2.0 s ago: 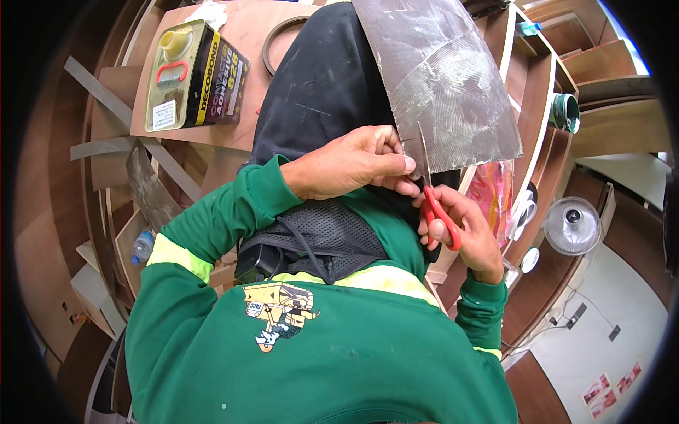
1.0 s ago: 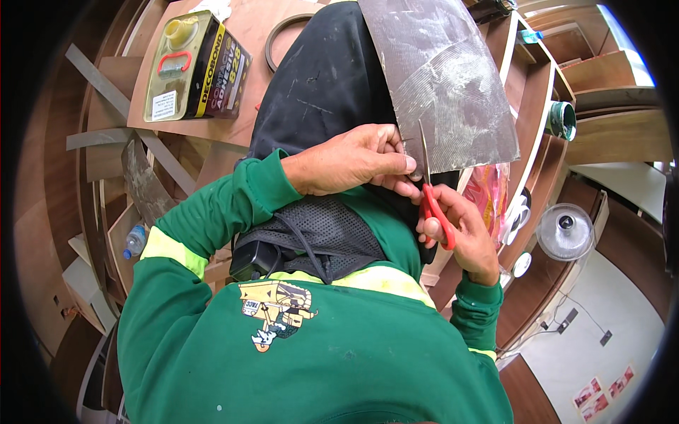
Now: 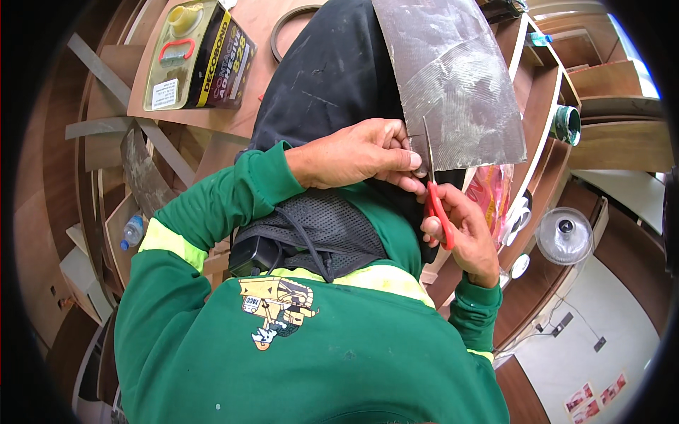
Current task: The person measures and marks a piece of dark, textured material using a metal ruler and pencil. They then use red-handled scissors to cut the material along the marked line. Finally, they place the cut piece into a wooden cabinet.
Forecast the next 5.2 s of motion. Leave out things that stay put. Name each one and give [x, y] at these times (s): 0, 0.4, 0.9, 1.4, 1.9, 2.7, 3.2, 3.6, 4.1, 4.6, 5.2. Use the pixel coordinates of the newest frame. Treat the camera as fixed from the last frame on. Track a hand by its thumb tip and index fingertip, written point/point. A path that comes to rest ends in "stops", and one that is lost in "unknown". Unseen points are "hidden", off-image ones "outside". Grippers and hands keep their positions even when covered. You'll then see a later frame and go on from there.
red-handled scissors: [433, 191] [433, 190] [433, 187] [430, 174] [426, 171] [430, 175] [429, 174] [427, 172] [427, 169] [436, 188] [441, 185]
small laminate offcut: hidden hidden hidden hidden hidden [421, 156] [419, 155] [417, 156] [392, 190] [394, 149] [415, 150]
left hand: [420, 156]/[421, 158] [423, 153]/[418, 158] [418, 137]/[413, 157] [415, 136]/[409, 154] [411, 135]/[405, 152] [418, 144]/[412, 166] [415, 144]/[412, 164] [414, 142]/[410, 163] [396, 174]/[381, 184] [407, 116]/[416, 134] [422, 112]/[427, 137]
right hand: [422, 222]/[422, 199] [422, 220]/[423, 196] [420, 221]/[422, 197] [418, 201]/[419, 185] [414, 201]/[416, 184] [419, 191]/[417, 184] [417, 188]/[414, 183] [415, 190]/[415, 182] [425, 191]/[414, 181] [432, 217]/[424, 201] [431, 212]/[429, 197]

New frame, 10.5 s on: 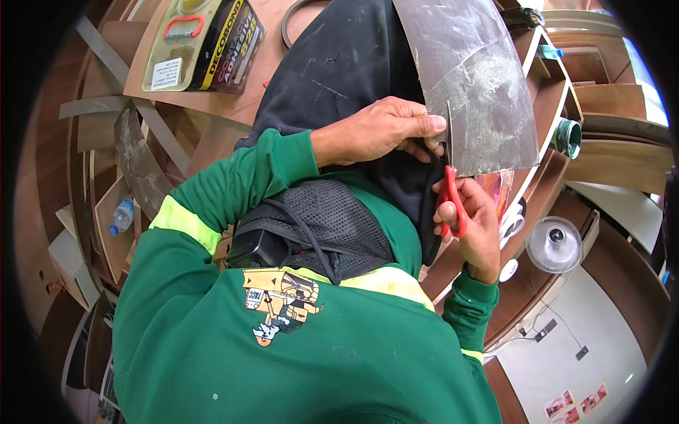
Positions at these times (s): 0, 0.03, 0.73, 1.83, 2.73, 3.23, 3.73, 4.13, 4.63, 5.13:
red-handled scissors: [450, 176] [450, 176] [451, 181] [451, 192] [432, 224] [423, 215] [414, 206] stops
wide dark laminate sheet: [470, 71] [470, 71] [471, 71] [469, 68] [457, 56] [452, 46] [447, 51] [433, 46] [450, 49] [442, 65]
sanding block: hidden hidden hidden hidden [491, 57] [491, 57] [491, 57] [483, 57] [489, 90] [539, 145]
left hand: [443, 122]/[443, 142] [443, 122]/[443, 142] [444, 118]/[441, 142] [444, 116]/[443, 139] [393, 107]/[396, 133] [391, 113]/[380, 128] [387, 103]/[359, 132] [372, 127]/[350, 155] [393, 114]/[380, 129] [397, 208]/[409, 175]
right hand: [437, 203]/[437, 189] [437, 204]/[437, 189] [440, 205]/[437, 192] [440, 231]/[440, 198] [429, 217]/[429, 218] [414, 192]/[415, 191] [456, 133]/[463, 136] [464, 65]/[480, 65] [469, 91]/[467, 93] [537, 159]/[514, 129]

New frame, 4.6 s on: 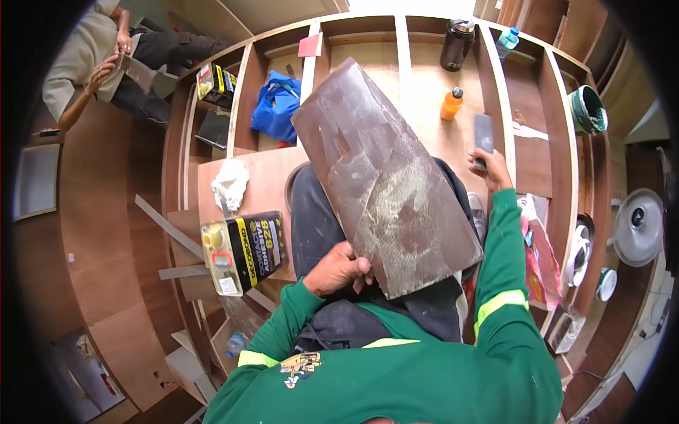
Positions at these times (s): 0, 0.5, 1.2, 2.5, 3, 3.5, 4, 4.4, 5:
wide dark laminate sheet: [380, 182] [378, 204] [368, 213] [357, 202] [349, 198] stops
sanding block: [484, 140] [504, 212] [506, 222] [461, 230] [462, 254] [460, 242] [462, 238] [460, 248] [464, 224]
left hand: [367, 262]/[377, 266] [384, 333]/[405, 297] [430, 279]/[473, 173] [431, 239]/[443, 133] [440, 241]/[443, 140] [439, 242]/[439, 141] [439, 240]/[439, 142] [438, 244]/[439, 145] [435, 241]/[434, 144]
right hand: [470, 153]/[473, 153] [520, 219]/[490, 197] [512, 225]/[503, 193] [469, 240]/[477, 198] [471, 255]/[477, 214] [467, 241]/[473, 200] [469, 243]/[472, 205] [469, 252]/[471, 213] [472, 232]/[469, 193]

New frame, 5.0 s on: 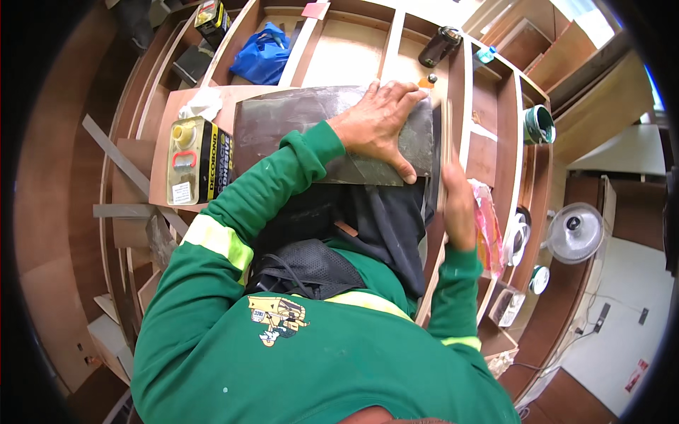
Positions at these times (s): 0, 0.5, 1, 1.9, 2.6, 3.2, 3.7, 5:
wide dark laminate sheet: [331, 129] [333, 133] [339, 147] [338, 146] [340, 144] [343, 142] [344, 141] [321, 24]
sanding block: [443, 154] [442, 185] [443, 161] [439, 175] [449, 85] [448, 144] [448, 137] hidden
left hand: [408, 175]/[424, 93] [409, 177]/[425, 96] [424, 152]/[422, 91] [420, 114]/[420, 90] [426, 110]/[427, 87] [429, 109]/[428, 86] [428, 109]/[429, 86] outside
right hand: [448, 164]/[441, 141] [448, 189]/[444, 165] [450, 172]/[447, 146] [444, 164]/[444, 136] [452, 117]/[451, 97] [452, 155]/[455, 129] [450, 148]/[448, 125] [440, 221]/[436, 219]

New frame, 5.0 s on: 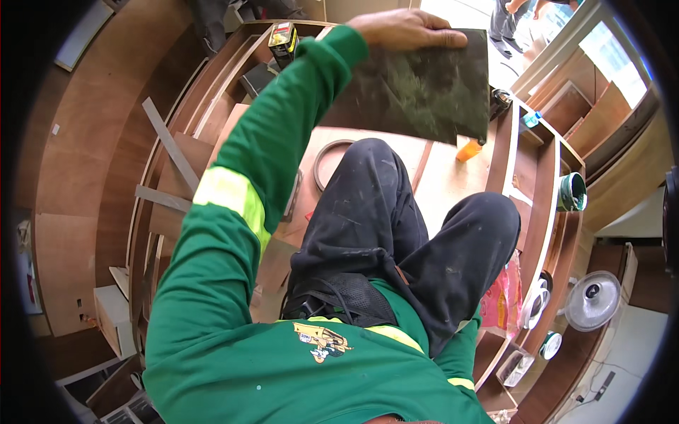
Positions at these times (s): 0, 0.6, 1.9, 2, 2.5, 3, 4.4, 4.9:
wide dark laminate sheet: [401, 85] [320, 99] [299, 92] stops
narrow dark laminate sheet: hidden hidden [210, 268] [210, 269] [207, 267] [196, 270] [483, 88] [465, 176]
left hand: [464, 45]/[449, 41] [352, 81]/[348, 78] [194, 275]/[185, 278] [197, 279]/[190, 288] [188, 274]/[191, 283] [178, 281]/[183, 282] [474, 71]/[480, 59] [466, 152]/[469, 142]
right hand: [467, 277]/[464, 275] [462, 297]/[458, 296] [517, 167]/[505, 162] [504, 169]/[498, 162] [514, 186]/[509, 177] [516, 192]/[514, 182] [550, 269]/[564, 257] [483, 231]/[501, 236]

